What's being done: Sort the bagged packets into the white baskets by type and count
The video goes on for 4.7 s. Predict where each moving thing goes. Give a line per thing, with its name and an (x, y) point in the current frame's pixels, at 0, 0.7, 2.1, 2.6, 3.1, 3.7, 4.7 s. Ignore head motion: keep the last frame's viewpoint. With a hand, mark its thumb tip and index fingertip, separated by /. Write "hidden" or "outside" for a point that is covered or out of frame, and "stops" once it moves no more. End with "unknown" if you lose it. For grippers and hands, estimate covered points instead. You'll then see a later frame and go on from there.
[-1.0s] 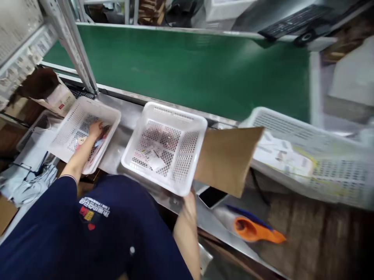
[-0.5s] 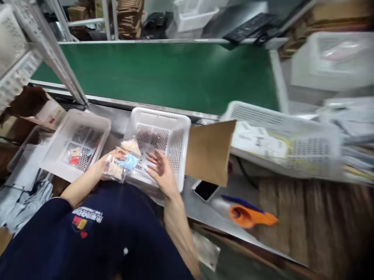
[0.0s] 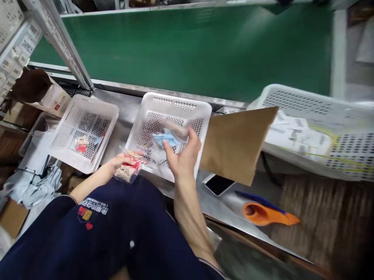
white perforated basket: (84, 132) (84, 132) (84, 132) (84, 132) (88, 130) (101, 120) (102, 120)
clear packet with red and beige pieces: (126, 166) (131, 177) (131, 125) (154, 138) stops
small blue and red packet: (99, 143) (99, 143) (99, 143) (94, 136) (106, 122) (157, 127) (157, 127)
pink and white printed card: hidden hidden (82, 148) (88, 144) (70, 139) (83, 128) (83, 130)
small tan packet: hidden hidden hidden (90, 153) (90, 153) (104, 141) (97, 135)
right hand: (160, 144)/(175, 132) (134, 177)/(135, 162) (129, 129)/(134, 129) (96, 140)/(95, 134) (106, 125)/(106, 122) (112, 142)/(114, 136) (112, 129)/(115, 131)

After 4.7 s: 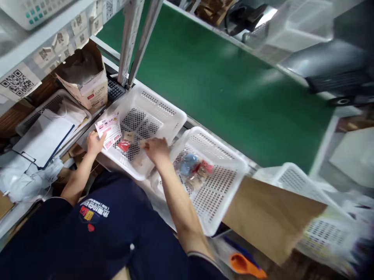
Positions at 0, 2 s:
white perforated basket: (139, 130) (160, 144)
pink and white printed card: (109, 131) (231, 190)
left hand: (104, 133)/(103, 137) (206, 202)/(211, 192)
right hand: (148, 146)/(147, 147) (268, 235)/(279, 230)

